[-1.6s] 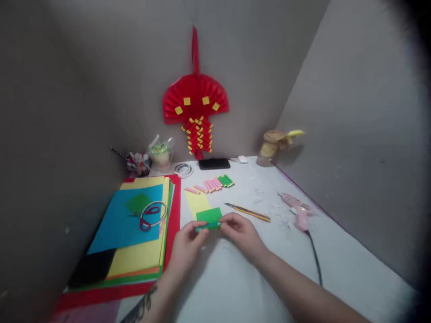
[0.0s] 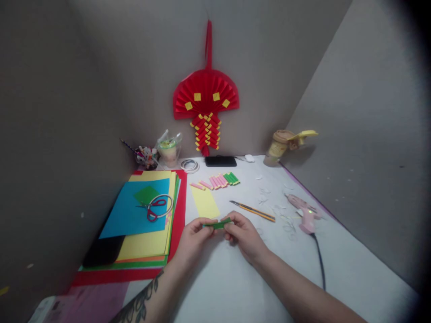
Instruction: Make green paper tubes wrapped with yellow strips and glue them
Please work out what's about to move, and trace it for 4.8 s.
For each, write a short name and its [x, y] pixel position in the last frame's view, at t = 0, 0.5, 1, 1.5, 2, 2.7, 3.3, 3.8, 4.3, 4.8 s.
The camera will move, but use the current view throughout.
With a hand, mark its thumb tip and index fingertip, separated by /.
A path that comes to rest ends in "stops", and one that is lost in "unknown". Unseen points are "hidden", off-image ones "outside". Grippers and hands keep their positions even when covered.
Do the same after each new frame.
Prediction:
green paper tube with yellow trim: [217, 223] [219, 226] [215, 220] [211, 219] [217, 248] [216, 238] [217, 222] [215, 225] [212, 225] [209, 220]
short teal pen: hidden hidden [210, 221] [206, 218] [221, 233] [223, 197] [207, 192] stops
left hand: [214, 228]/[214, 224] [213, 226]/[213, 222] [211, 222]/[209, 215] [208, 220]/[208, 213] [226, 240]/[227, 247] [219, 229]/[220, 225] [214, 225]/[212, 219] [215, 229]/[215, 223] stops
right hand: [224, 226]/[225, 226] [226, 229]/[227, 226] [225, 223]/[224, 217] [215, 227]/[219, 235] [225, 227]/[218, 224] [235, 210]/[233, 199] [222, 222]/[224, 218] [221, 225]/[222, 223] [220, 225]/[220, 221] [221, 229]/[215, 227]

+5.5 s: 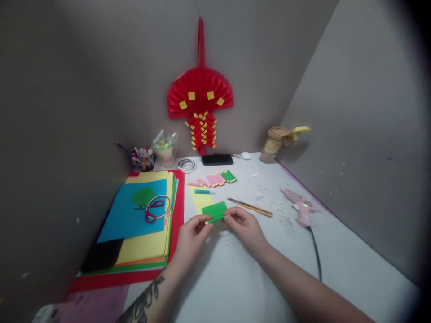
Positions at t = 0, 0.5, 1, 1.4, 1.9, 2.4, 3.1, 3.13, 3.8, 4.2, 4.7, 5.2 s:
green paper tube with yellow trim: [215, 213] [217, 215] [217, 219] [214, 223] [214, 221] [212, 222] [209, 220] [209, 220] [214, 222] [214, 223] [210, 222] [214, 234]
left hand: [212, 224]/[211, 220] [212, 223]/[210, 227] [212, 224]/[211, 229] [213, 225]/[213, 222] [212, 224]/[213, 225] [212, 226]/[215, 225] [213, 221]/[215, 221] [213, 221]/[215, 221] [216, 225]/[218, 229] [213, 223]/[214, 229] [212, 222]/[213, 224] [217, 229]/[217, 234]
right hand: [224, 216]/[225, 216] [226, 217]/[228, 218] [225, 217]/[227, 216] [223, 223]/[224, 220] [223, 224]/[222, 221] [224, 224]/[221, 216] [219, 221]/[219, 219] [219, 221]/[219, 219] [221, 217]/[222, 212] [219, 222]/[222, 218] [214, 232]/[219, 229] [220, 246]/[209, 217]

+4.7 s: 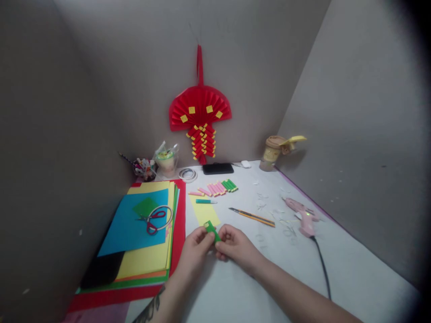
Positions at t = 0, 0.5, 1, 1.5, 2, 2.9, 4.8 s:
green paper tube with yellow trim: [212, 232] [217, 245] [218, 245] [217, 244] [218, 243] [219, 243] [212, 237]
left hand: [214, 232]/[215, 235] [219, 240]/[220, 245] [220, 240]/[222, 232] [221, 239]/[221, 235] [218, 236]/[219, 231] [220, 239]/[224, 231] [214, 232]/[214, 230]
right hand: [216, 243]/[221, 240] [223, 258]/[211, 228] [224, 258]/[211, 227] [222, 259]/[211, 222] [221, 258]/[215, 218] [222, 260]/[214, 218] unknown

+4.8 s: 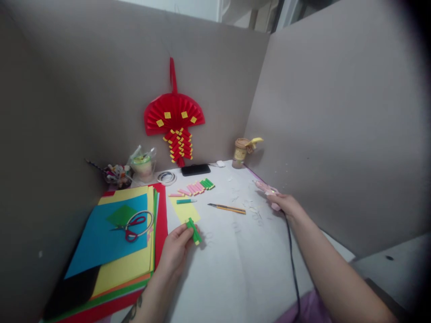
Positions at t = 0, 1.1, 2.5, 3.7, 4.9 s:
green paper tube with yellow trim: [194, 231] [189, 228] [189, 229] [183, 226] [175, 223]
pink hot glue gun: hidden [213, 224] [213, 224] [209, 229] [208, 232]
left hand: [195, 227]/[195, 225] [192, 226]/[193, 221] [192, 226]/[193, 221] [184, 221]/[185, 217] [174, 220]/[173, 216]

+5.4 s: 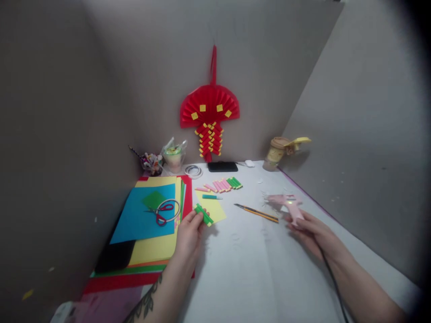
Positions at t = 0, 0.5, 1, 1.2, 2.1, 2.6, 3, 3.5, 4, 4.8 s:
green paper tube with yellow trim: [204, 215] [211, 219] [213, 220] [213, 221] [213, 221] [212, 220] [211, 219] [211, 220] [209, 219] [226, 235]
pink hot glue gun: [288, 205] [307, 212] stops
left hand: [204, 212]/[203, 209] [212, 216]/[211, 212] [213, 216]/[211, 213] [213, 217]/[211, 215] [214, 217]/[213, 214] [212, 217]/[210, 213] [209, 218]/[208, 213] [210, 218]/[209, 214] [208, 217]/[206, 213] [227, 227]/[227, 223]
right hand: [293, 220]/[289, 211] [293, 221]/[292, 217] [217, 233]/[218, 227] [218, 231]/[217, 226] [219, 232]/[218, 229] [217, 233]/[222, 220] [219, 231]/[223, 231] [221, 231]/[221, 232] [228, 223]/[230, 224] [233, 222]/[234, 223]

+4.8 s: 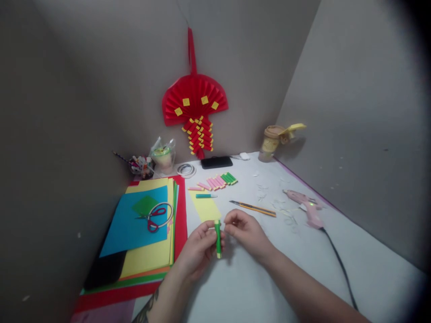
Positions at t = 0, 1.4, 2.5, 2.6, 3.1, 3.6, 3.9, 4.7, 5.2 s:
left hand: [219, 230]/[219, 226] [225, 234]/[229, 233] [222, 232]/[225, 239] [222, 232]/[224, 240] [222, 231]/[225, 238] [221, 231]/[224, 237] [220, 230]/[223, 236] [218, 227]/[222, 231] [218, 229]/[222, 227]
right hand: [225, 225]/[227, 224] [224, 228]/[226, 224] [221, 229]/[216, 227] [221, 228]/[216, 227] [220, 231]/[216, 227] [219, 234]/[216, 225] [218, 237]/[215, 225] [219, 246]/[212, 224] [221, 235]/[217, 215]

